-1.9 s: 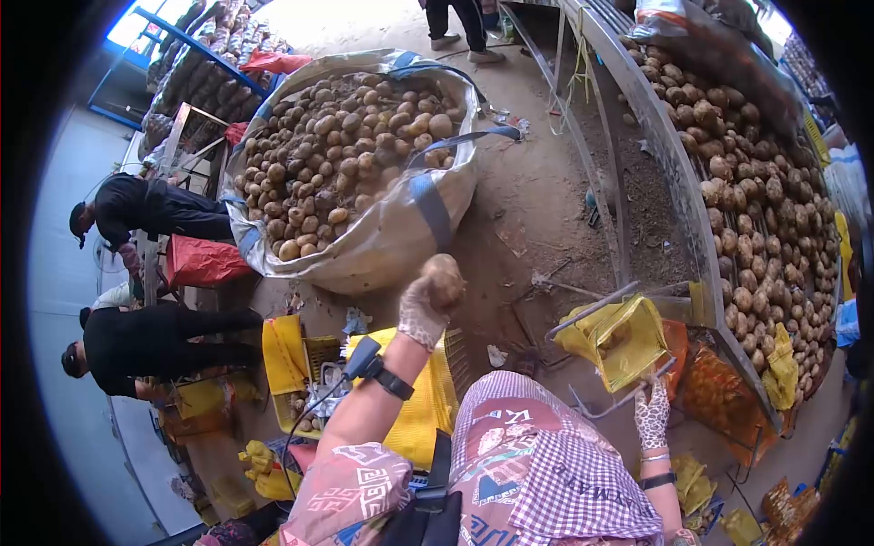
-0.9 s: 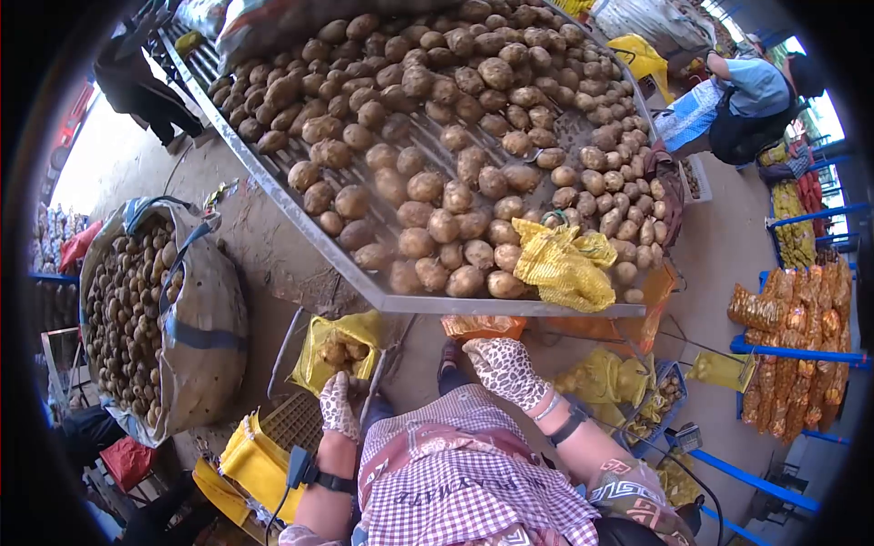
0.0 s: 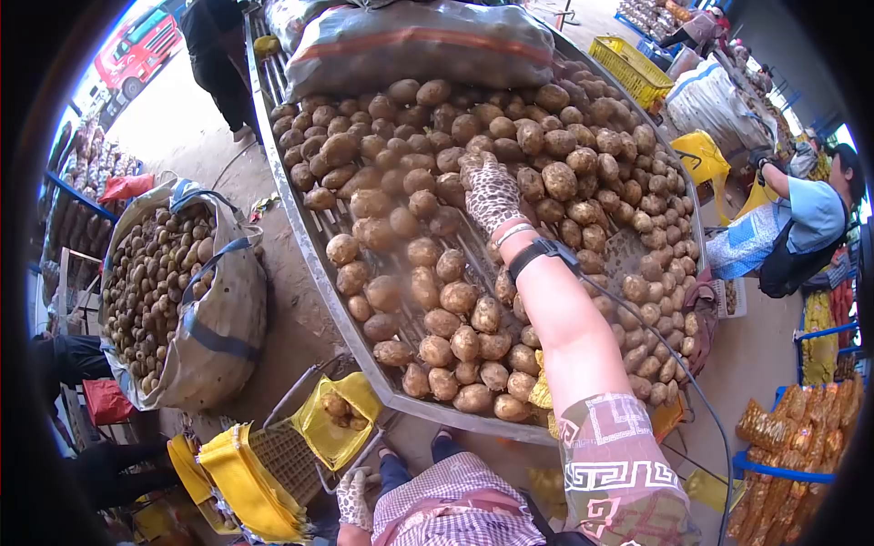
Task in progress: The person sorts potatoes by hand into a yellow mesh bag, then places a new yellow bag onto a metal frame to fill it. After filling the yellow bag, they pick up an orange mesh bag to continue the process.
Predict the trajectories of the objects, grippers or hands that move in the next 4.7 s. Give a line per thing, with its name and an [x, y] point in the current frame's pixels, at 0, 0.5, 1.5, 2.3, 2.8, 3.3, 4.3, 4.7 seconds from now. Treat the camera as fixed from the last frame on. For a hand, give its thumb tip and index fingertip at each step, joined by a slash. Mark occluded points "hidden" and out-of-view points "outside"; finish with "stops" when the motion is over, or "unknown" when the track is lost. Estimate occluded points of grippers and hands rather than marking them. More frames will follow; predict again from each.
large oblong potato: [477, 167] [425, 324] [306, 464] [347, 425] [347, 425] hidden hidden hidden
yellow mesh bag with potatoes: [337, 418] [337, 418] [337, 418] [337, 418] [341, 415] [307, 410] [292, 409] [286, 411]
left hand: [360, 470]/[367, 470] [359, 444]/[333, 391] [245, 455]/[267, 447] [279, 458]/[277, 442] [322, 428]/[334, 436] [289, 425]/[303, 430] [260, 416]/[266, 415] [242, 398]/[248, 392]
right hand: [465, 194]/[467, 159] [437, 323]/[394, 319] [258, 483]/[271, 444] [338, 471]/[357, 459] [322, 472]/[323, 468] [348, 515]/[366, 523] [291, 433]/[294, 437] [292, 437]/[292, 443]

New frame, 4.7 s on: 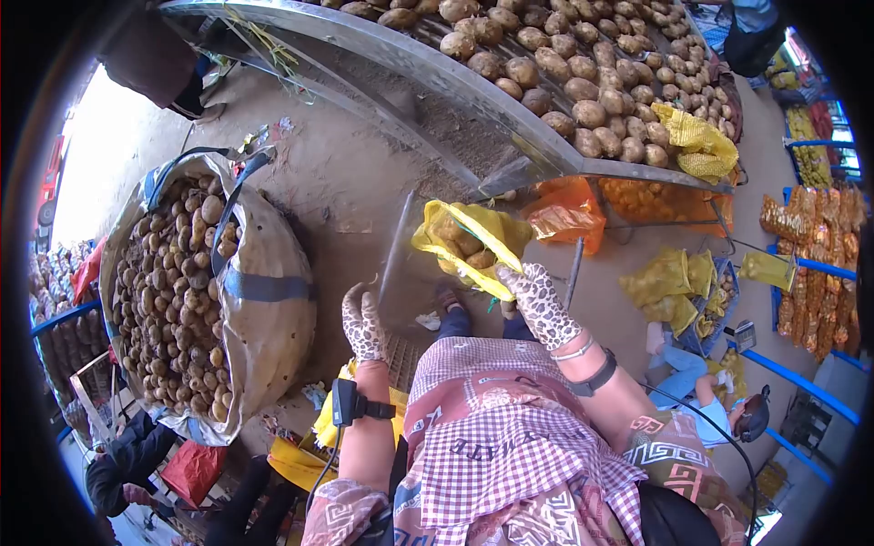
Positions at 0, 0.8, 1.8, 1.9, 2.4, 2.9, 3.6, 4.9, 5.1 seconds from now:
yellow mesh bag with potatoes: [468, 246] [453, 250] [569, 368] [598, 380] [677, 395] [690, 371] [659, 321] [661, 290] [661, 290]
left hand: [373, 294]/[373, 285] [384, 312]/[376, 301] [508, 373]/[498, 369] [547, 366]/[540, 369] [670, 386]/[665, 378] [697, 362]/[692, 357] [687, 304]/[686, 301] [592, 360]/[573, 354] [564, 367]/[545, 364]
right hand: [497, 269]/[493, 282] [482, 300]/[474, 308] [584, 407]/[578, 409] [614, 416]/[605, 417] [656, 414]/[647, 416] [661, 399]/[654, 400] [656, 332]/[650, 332] [685, 327]/[686, 321] [681, 305]/[677, 301]

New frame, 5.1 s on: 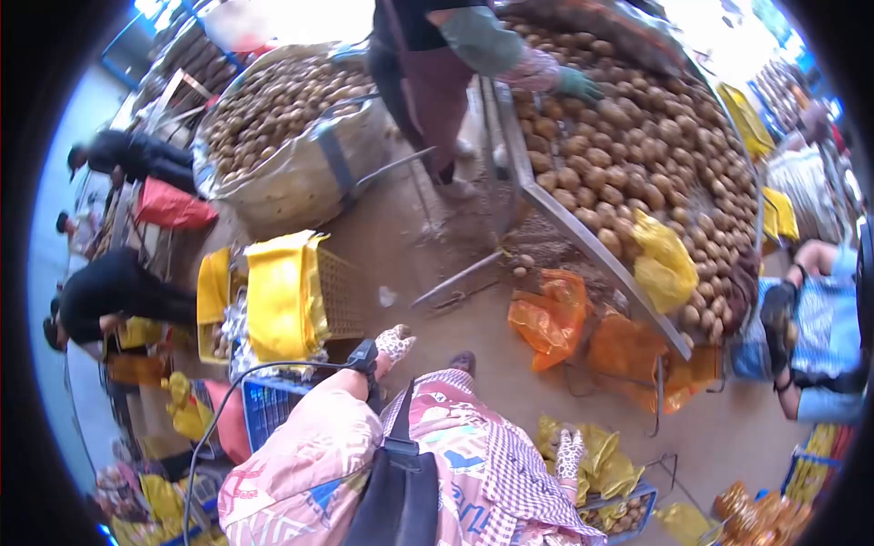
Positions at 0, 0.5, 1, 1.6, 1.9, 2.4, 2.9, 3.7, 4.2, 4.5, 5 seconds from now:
empty yellow mesh bag: hidden [281, 298] [281, 298] [277, 293] [266, 300] [246, 311] [234, 313] [268, 243] [296, 212] [340, 191] [406, 174]
left hand: [414, 341]/[406, 332] [339, 400]/[325, 398] [296, 351]/[282, 351] [284, 340]/[279, 343] [267, 339]/[265, 345] [241, 323]/[242, 327] [212, 318]/[216, 318] [293, 335]/[290, 331] [271, 233]/[300, 229] [295, 187]/[316, 176] [364, 158]/[377, 156]
right hand: [562, 432]/[563, 427] [546, 365]/[542, 366] [468, 383]/[478, 383] [436, 390]/[448, 390] [437, 360]/[440, 362] [344, 311]/[342, 299] [237, 289]/[238, 293] [279, 210]/[267, 214] [315, 193]/[294, 189] [374, 206]/[374, 190] [449, 176]/[454, 155]

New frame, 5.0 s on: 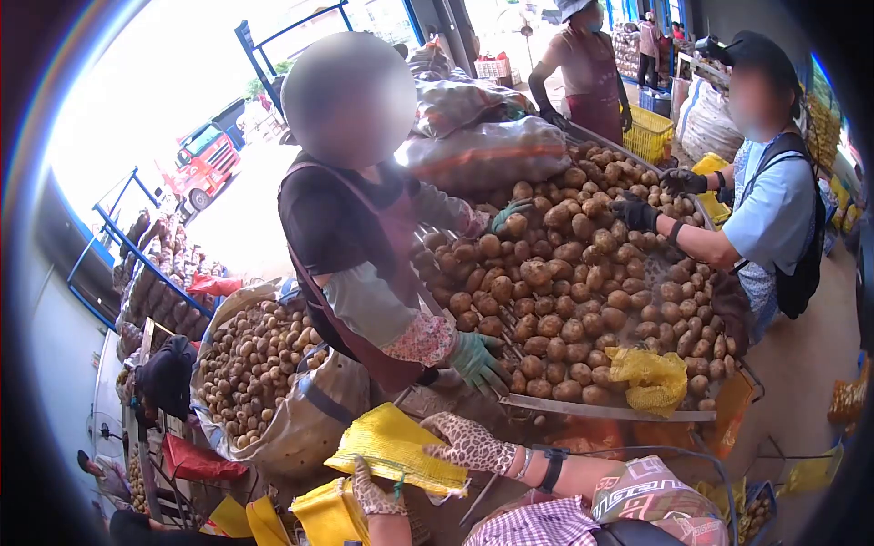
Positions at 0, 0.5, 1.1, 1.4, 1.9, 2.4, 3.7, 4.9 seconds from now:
empty yellow mesh bag: [396, 450] [414, 430] [429, 437] [410, 450] [419, 483] outside [406, 444] [415, 425]
left hand: [357, 456]/[365, 443] [388, 432]/[399, 425] [397, 453]/[398, 450] [377, 472]/[346, 475] [394, 485]/[387, 477] outside [378, 466]/[377, 456] [391, 444]/[386, 434]
right hand: [430, 452]/[424, 427] [448, 431]/[445, 418] [438, 375]/[435, 381] [412, 400]/[412, 407] [423, 461]/[396, 422] [411, 515]/[403, 512] [420, 411]/[420, 407] [434, 389]/[423, 386]

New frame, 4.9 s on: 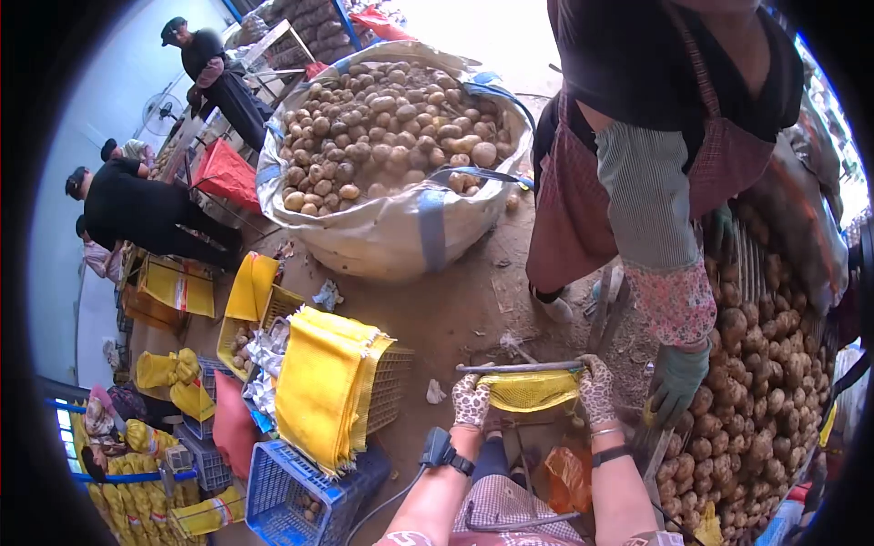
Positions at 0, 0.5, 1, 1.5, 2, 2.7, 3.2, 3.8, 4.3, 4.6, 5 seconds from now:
empty yellow mesh bag: [531, 389] [526, 409] [530, 413] [540, 421] [545, 448] [540, 448] [539, 436] [546, 454] [552, 441] stops
left hand: [485, 382]/[489, 365] [481, 431]/[483, 405] [494, 450]/[498, 433] [485, 460]/[496, 441] [492, 490]/[497, 463] [497, 480]/[496, 461] [495, 471]/[496, 448] [534, 510]/[542, 477] [526, 482]/[543, 459] [527, 485]/[544, 462] [658, 516]/[686, 494]
right hand: [585, 372]/[579, 358] [571, 427]/[577, 410] [574, 434]/[568, 417] [592, 458]/[587, 440] [585, 484]/[592, 464] [580, 484]/[591, 459] [588, 468]/[588, 443] [575, 477]/[566, 466] [682, 534]/[702, 518] outside/[689, 539] [680, 544]/[685, 535]

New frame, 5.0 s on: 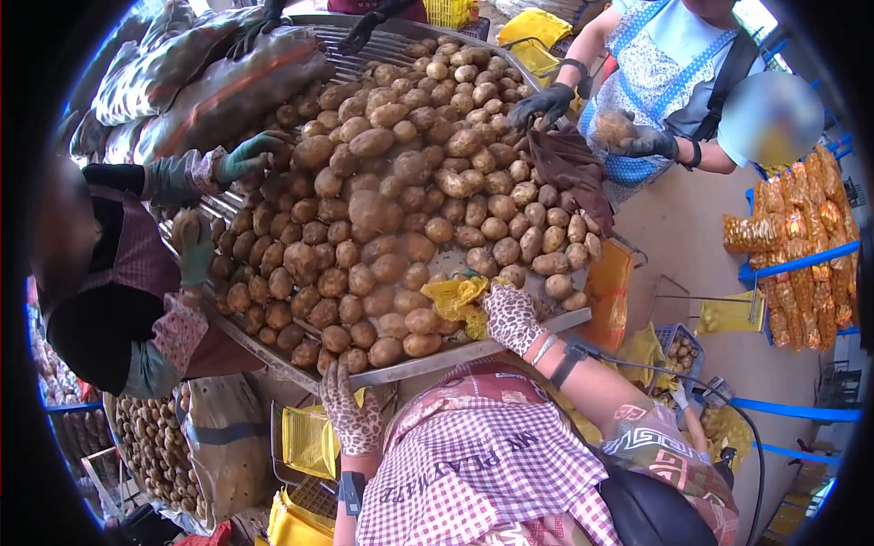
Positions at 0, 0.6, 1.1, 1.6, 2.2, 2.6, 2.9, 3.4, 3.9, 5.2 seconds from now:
crumpled yellow mesh bundle: [462, 302] [492, 301] stops
large muddy potato: [369, 209] [369, 209] [360, 214] [356, 264] [354, 309] [369, 283] [338, 328] [361, 338] [362, 321] [325, 445]
round brown potato: [412, 168] [412, 168] [412, 168] [412, 168] [412, 168] [412, 168] [412, 168] [405, 169] [408, 165] [305, 440]
left hand: [367, 392]/[341, 365] [421, 338]/[412, 305] [385, 316]/[368, 294] [348, 295]/[306, 268] [340, 315]/[323, 287] [299, 300]/[323, 294] [303, 316]/[330, 302] [323, 321]/[347, 303] [324, 300]/[354, 282] [291, 451]/[301, 435]
right hand: [493, 315]/[489, 301] [462, 240]/[463, 210] [355, 223]/[348, 208] [358, 226]/[332, 245] [354, 273]/[333, 291] [376, 251]/[346, 280] [359, 292]/[349, 269] [401, 160]/[403, 149] [404, 149]/[395, 151] [389, 284]/[381, 273]

